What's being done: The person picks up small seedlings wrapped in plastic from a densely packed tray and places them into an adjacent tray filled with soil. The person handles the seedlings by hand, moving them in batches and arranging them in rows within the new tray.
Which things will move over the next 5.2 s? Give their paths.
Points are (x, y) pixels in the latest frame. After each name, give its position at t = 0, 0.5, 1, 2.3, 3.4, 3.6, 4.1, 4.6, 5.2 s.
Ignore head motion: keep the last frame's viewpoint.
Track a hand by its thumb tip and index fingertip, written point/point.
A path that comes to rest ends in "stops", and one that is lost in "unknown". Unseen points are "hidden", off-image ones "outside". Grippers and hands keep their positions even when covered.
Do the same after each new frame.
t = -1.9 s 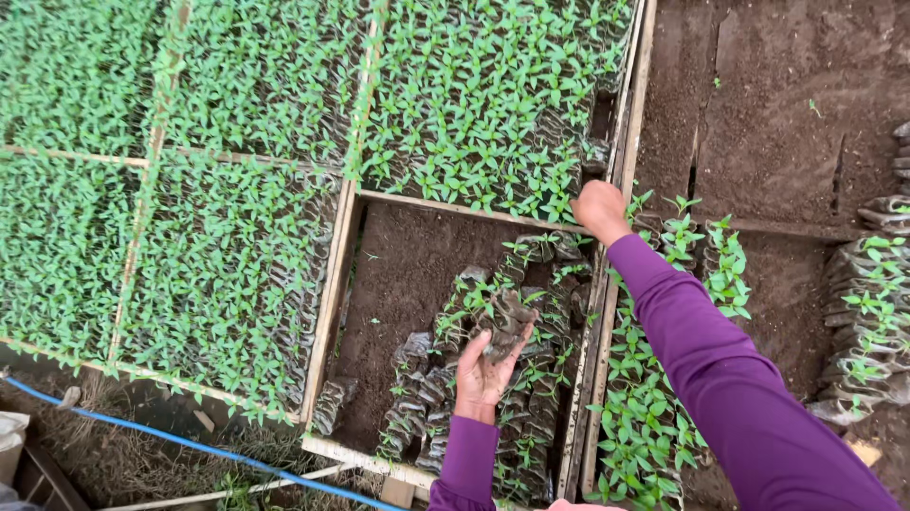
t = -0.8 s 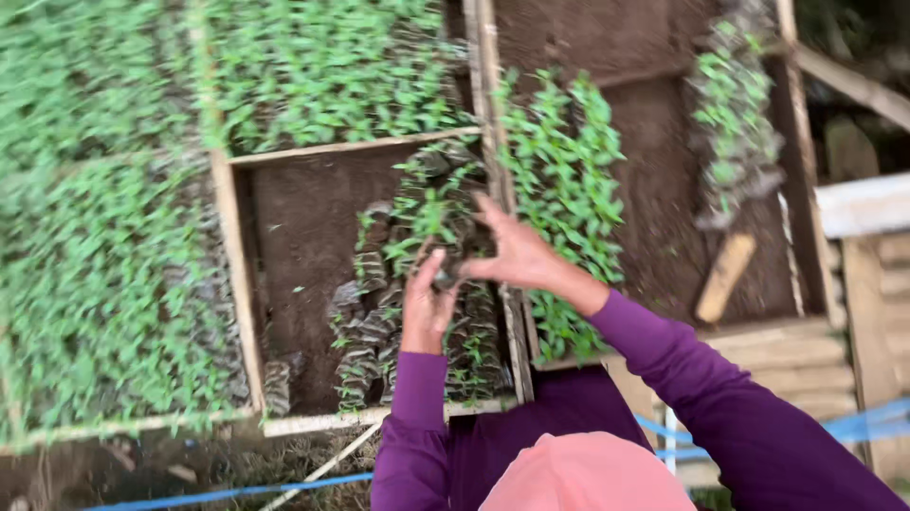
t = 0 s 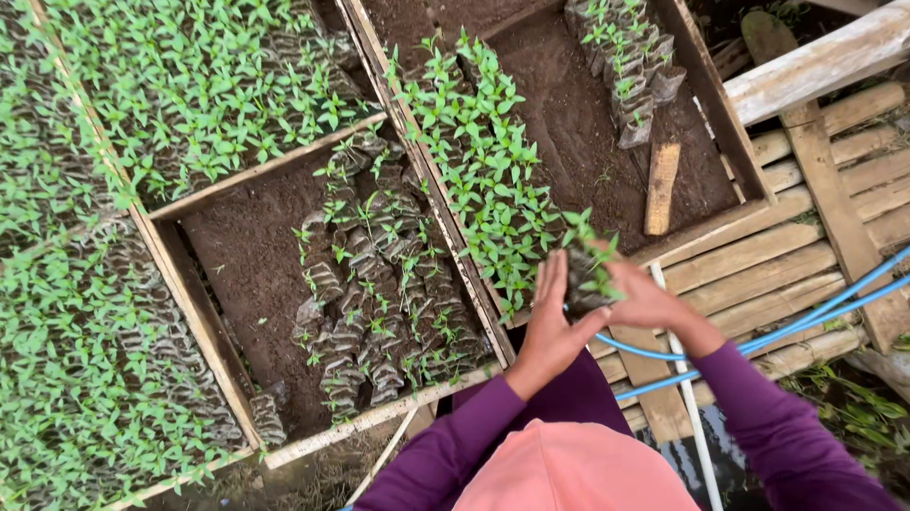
bunch of plastic-wrapped seedlings: (587, 270) (582, 258) (579, 253) (564, 263) stops
bunch of plastic-wrapped seedlings: hidden hidden hidden hidden (347, 117) (328, 106) (332, 190) (324, 235) (315, 238)
left hand: (611, 315)/(561, 249) (608, 289)/(569, 243) (603, 286)/(569, 242) (402, 271)/(399, 250) (354, 244)/(356, 228) (343, 213)/(315, 190) (361, 212)/(338, 183) (335, 255)/(321, 222) (327, 252)/(306, 216)
right hand: (570, 329)/(566, 248) (594, 299)/(569, 242) (590, 280)/(564, 228) (455, 115)/(458, 110) (361, 123)/(368, 108) (341, 122)/(354, 106) (335, 191)/(329, 185) (370, 121)/(357, 93) (351, 117)/(350, 97)

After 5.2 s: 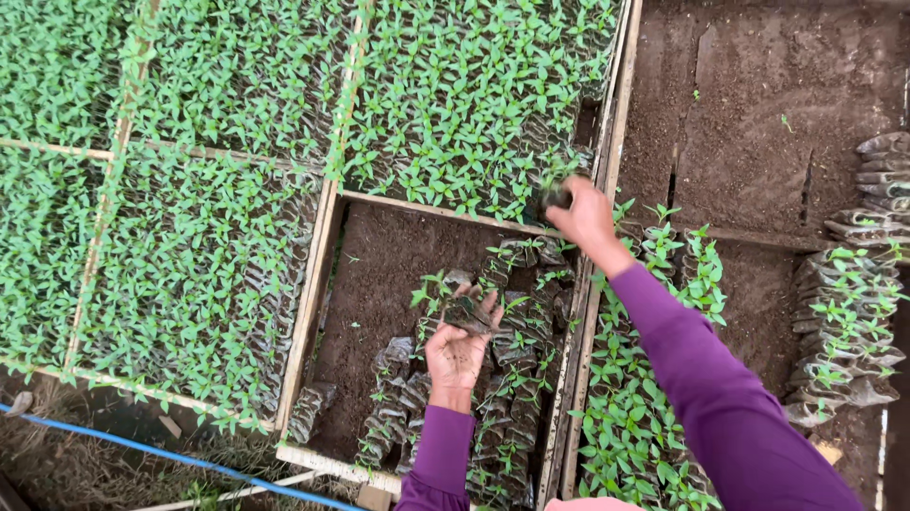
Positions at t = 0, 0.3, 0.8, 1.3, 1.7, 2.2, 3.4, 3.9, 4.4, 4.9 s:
bunch of plastic-wrapped seedlings: (464, 311) (494, 315) (484, 325) (491, 309) (497, 361) (481, 416) (445, 432) (454, 417) (468, 383) (452, 377)
left hand: (468, 333)/(467, 284) (492, 340)/(497, 293) (467, 346)/(483, 315) (478, 339)/(492, 276) (471, 393)/(502, 321) (450, 443)/(486, 371) (424, 461)/(462, 378) (446, 448)/(456, 366) (462, 403)/(467, 352) (441, 416)/(447, 348)
right hand: (550, 219)/(560, 203) (514, 323)/(514, 297) (560, 200)/(565, 184) (533, 297)/(537, 265) (545, 375)/(544, 348) (529, 434)/(521, 380) (490, 423)/(489, 401) (492, 397)/(491, 387) (492, 375)/(490, 367) (483, 343)/(483, 329)

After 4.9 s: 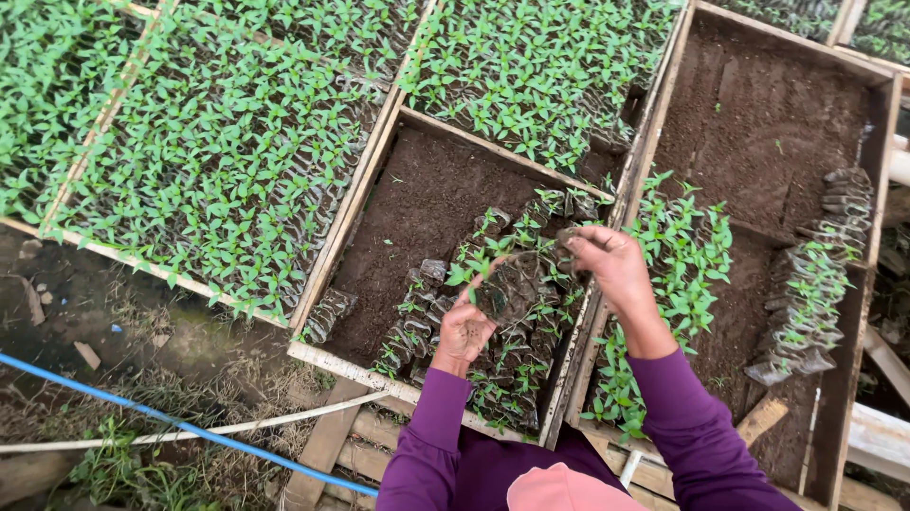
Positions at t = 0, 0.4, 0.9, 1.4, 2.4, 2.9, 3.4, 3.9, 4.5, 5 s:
bunch of plastic-wrapped seedlings: (506, 284) (444, 294) (446, 286) (501, 292) (763, 381) (678, 362) stops
left hand: (486, 321)/(495, 265) (431, 336)/(423, 315) (438, 329)/(428, 284) (482, 335)/(483, 277) (589, 344)/(586, 302) (487, 326)/(486, 303) (499, 329)/(499, 307) (467, 325)/(462, 307) (414, 340)/(414, 322) (405, 348)/(403, 332)
right hand: (566, 241)/(564, 231) (489, 194)/(490, 188) (494, 220)/(484, 194) (500, 351)/(523, 261) (708, 404)/(771, 360) (680, 391)/(695, 331) (689, 391)/(695, 332) (726, 299)/(728, 276) (613, 155)/(615, 147) (646, 135)/(646, 132)

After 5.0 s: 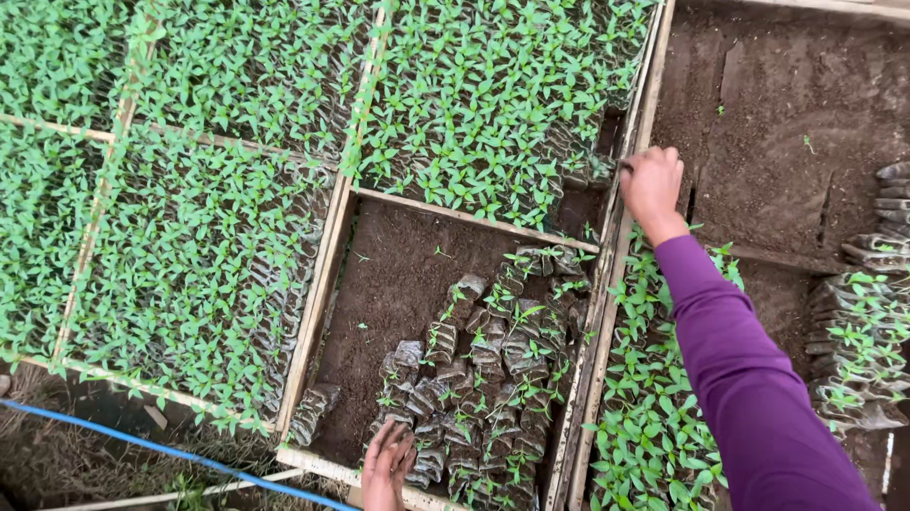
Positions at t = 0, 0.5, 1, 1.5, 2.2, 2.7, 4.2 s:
small plastic soil bag: hidden hidden (596, 152) (592, 137) (480, 422) (451, 412) (419, 362)
left hand: (388, 445)/(389, 421) (399, 429)/(398, 410) (403, 435)/(399, 412) (414, 413)/(417, 389) (468, 396)/(481, 385) (430, 399)/(449, 392) (401, 365)/(416, 360)
right hand: (624, 167)/(625, 162) (578, 145)/(607, 159) (587, 141)/(602, 156) (601, 141)/(609, 147) (472, 470)/(460, 409) (434, 456)/(427, 406) (459, 260)/(459, 252)

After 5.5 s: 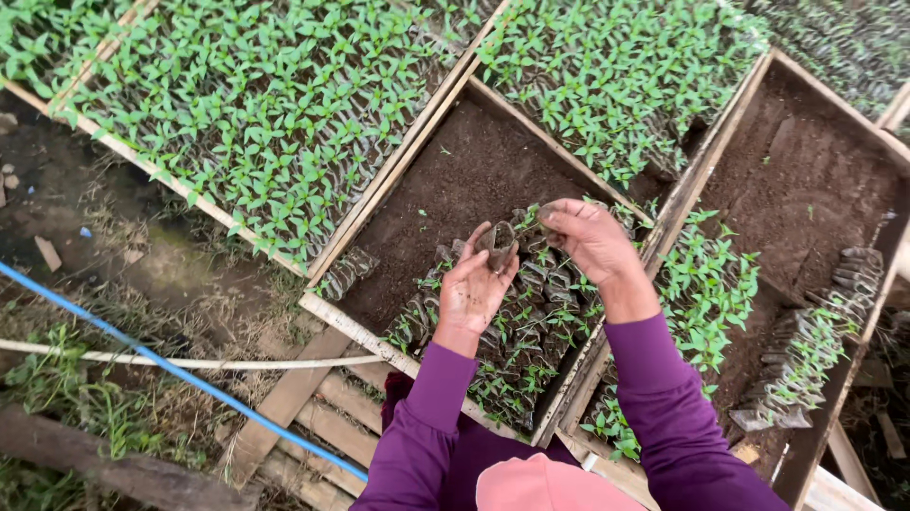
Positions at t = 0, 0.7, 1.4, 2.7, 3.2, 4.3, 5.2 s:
small plastic soil bag: (498, 246) (503, 275) (507, 296) (525, 283) (523, 290) (558, 201) (568, 204)
left hand: (487, 253)/(487, 224) (493, 287)/(492, 248) (498, 303)/(496, 264) (515, 294)/(517, 258) (502, 280)/(496, 262) (488, 277)/(496, 269) (539, 285)/(545, 281)
right hand: (545, 218)/(544, 208) (534, 257)/(537, 246) (556, 286)/(552, 272) (541, 273)/(541, 263) (530, 302)/(538, 276) (565, 200)/(555, 211) (621, 190)/(625, 207)

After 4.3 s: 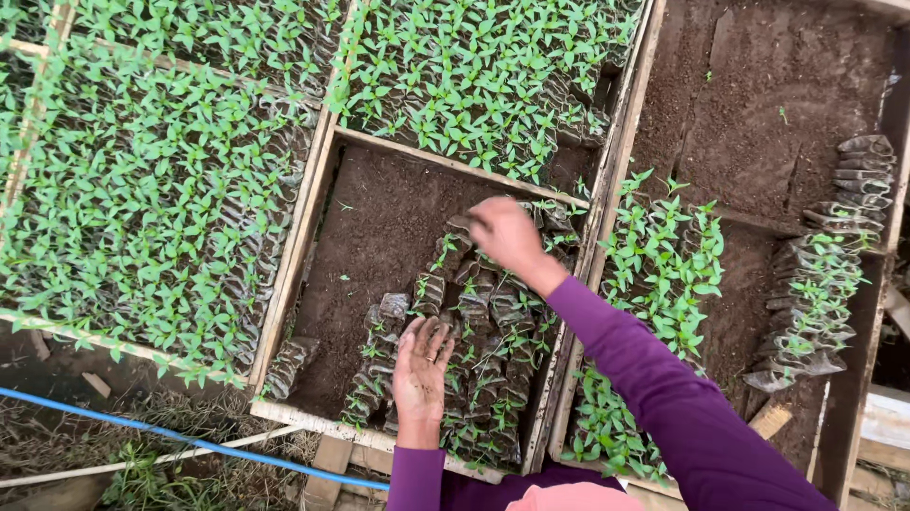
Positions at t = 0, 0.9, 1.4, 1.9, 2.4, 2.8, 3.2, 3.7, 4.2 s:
bunch of plastic-wrapped seedlings: hidden (545, 174) (550, 161) (491, 267) (492, 266) (508, 257) (495, 279) (500, 282) (504, 261)
left hand: (409, 335)/(420, 319) (467, 323)/(478, 312) (483, 288)/(478, 265) (495, 281)/(491, 254) (495, 277)/(491, 254) (505, 277)/(492, 237) (491, 301)/(496, 254) (493, 300)/(502, 254) (501, 284)/(502, 231)
right hand: (473, 218)/(468, 232) (545, 173)/(553, 190) (551, 176)/(560, 179) (553, 182)/(557, 180) (551, 173)/(555, 174) (533, 242)/(530, 252) (546, 177)/(551, 151) (547, 168)/(546, 162) (556, 205)/(557, 201)

